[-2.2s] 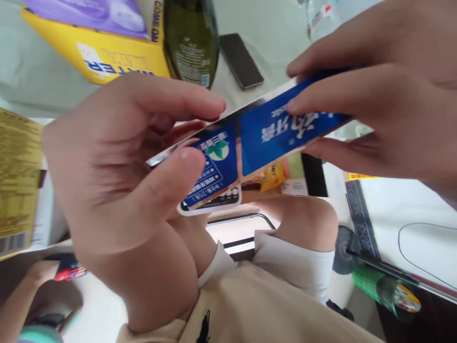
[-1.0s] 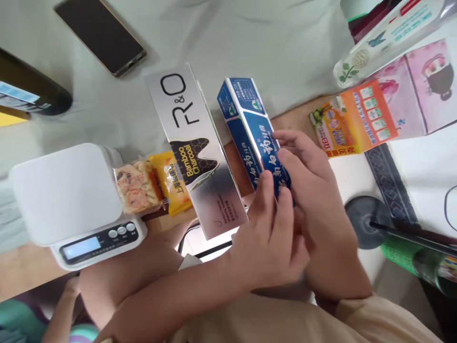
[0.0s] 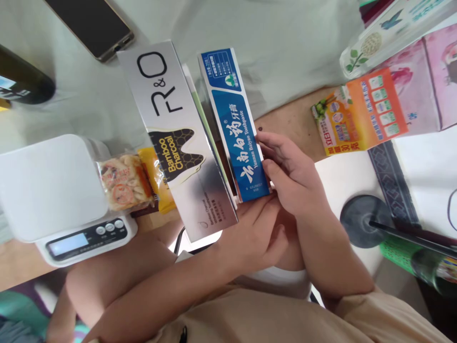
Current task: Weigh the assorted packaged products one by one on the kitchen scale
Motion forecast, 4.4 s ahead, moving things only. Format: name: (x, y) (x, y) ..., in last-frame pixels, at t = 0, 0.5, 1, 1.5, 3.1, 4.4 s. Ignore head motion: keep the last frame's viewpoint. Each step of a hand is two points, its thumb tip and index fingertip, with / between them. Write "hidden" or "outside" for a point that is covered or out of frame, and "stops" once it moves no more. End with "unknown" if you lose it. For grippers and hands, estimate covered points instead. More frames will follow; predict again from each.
blue toothpaste box: (234, 126) (230, 117) (235, 117) (169, 69) stops
right hand: (262, 161)/(250, 137) (261, 165)/(248, 141) (257, 172)/(250, 148) (268, 160)/(259, 143) unknown

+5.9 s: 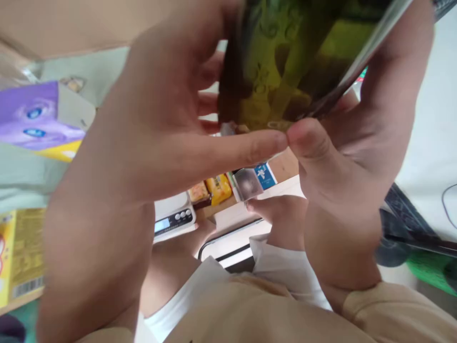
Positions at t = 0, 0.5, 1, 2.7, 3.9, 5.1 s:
dark green spray bottle: hidden (339, 52) (333, 74) (321, 105) stops
purple tissue pack: (43, 116) (43, 116) (43, 116) (43, 116) (28, 125) (90, 207)

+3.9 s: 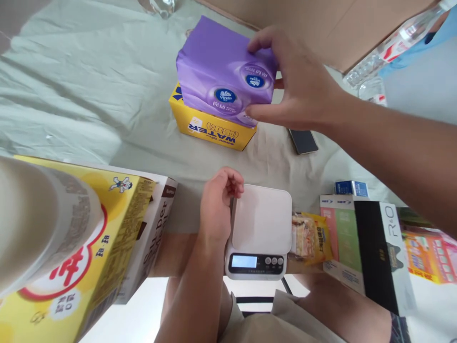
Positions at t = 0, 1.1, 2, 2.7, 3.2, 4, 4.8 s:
purple tissue pack: (227, 71) (291, 238) (285, 219) (281, 215) (343, 324) outside outside
left hand: (230, 171)/(239, 186) (240, 205)/(209, 245) (255, 199)/(224, 234) (255, 201)/(237, 213) (315, 335)/(265, 267) outside outside/(451, 272)
right hand: (247, 112)/(239, 61) (347, 297)/(364, 260) (312, 260)/(317, 230) (292, 266)/(315, 209) (356, 336)/(384, 265) outside outside

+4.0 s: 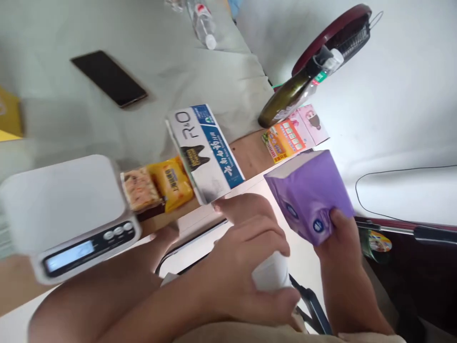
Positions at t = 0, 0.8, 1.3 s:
purple tissue pack: (311, 195) (304, 132) (300, 130)
left hand: (324, 323)/(295, 270) (311, 179)/(291, 150) (313, 176)/(291, 148)
right hand: (323, 207)/(314, 191) (309, 154)/(328, 138) (308, 157)/(332, 143)

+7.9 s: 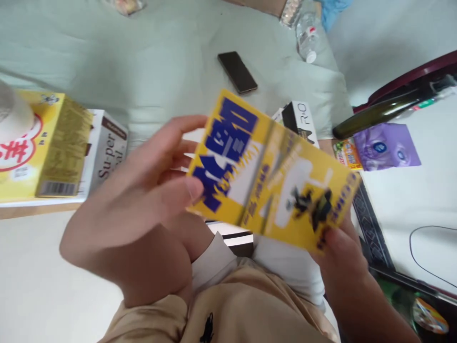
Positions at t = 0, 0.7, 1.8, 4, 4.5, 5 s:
yellow WATER box: (271, 176) (384, 182) (353, 140) (330, 143) stops
cream Dove jar: (13, 112) (13, 112) (13, 112) (13, 112) (9, 95) (59, 81)
left hand: (210, 180)/(225, 126) (358, 249)/(364, 209) (356, 223)/(341, 187) (62, 200)/(96, 204) unknown
right hand: (318, 226)/(313, 177) (407, 205)/(377, 190) (364, 161)/(353, 157) (100, 159)/(101, 145) outside (26, 160)/outside

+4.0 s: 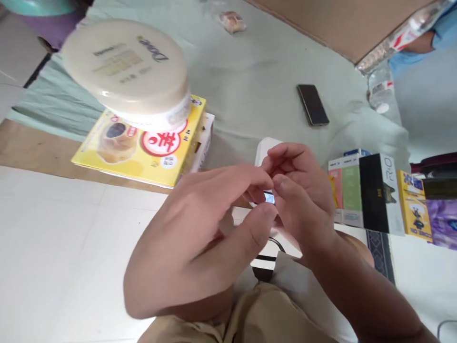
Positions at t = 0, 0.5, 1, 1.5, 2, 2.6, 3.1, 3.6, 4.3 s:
cream Dove jar: (130, 74) (109, 64) (226, 88) (312, 164) (316, 164) (316, 164) (307, 162) (349, 135) (345, 136)
left hand: (266, 208)/(269, 214) (143, 197)/(194, 146) unknown
right hand: (270, 172)/(269, 158) (157, 136)/(172, 52) (228, 159)/(266, 71) (294, 188)/(318, 152) (309, 210)/(350, 176) (316, 207)/(342, 177) (298, 186)/(296, 148) (327, 162)/(331, 117) (334, 150)/(339, 122)

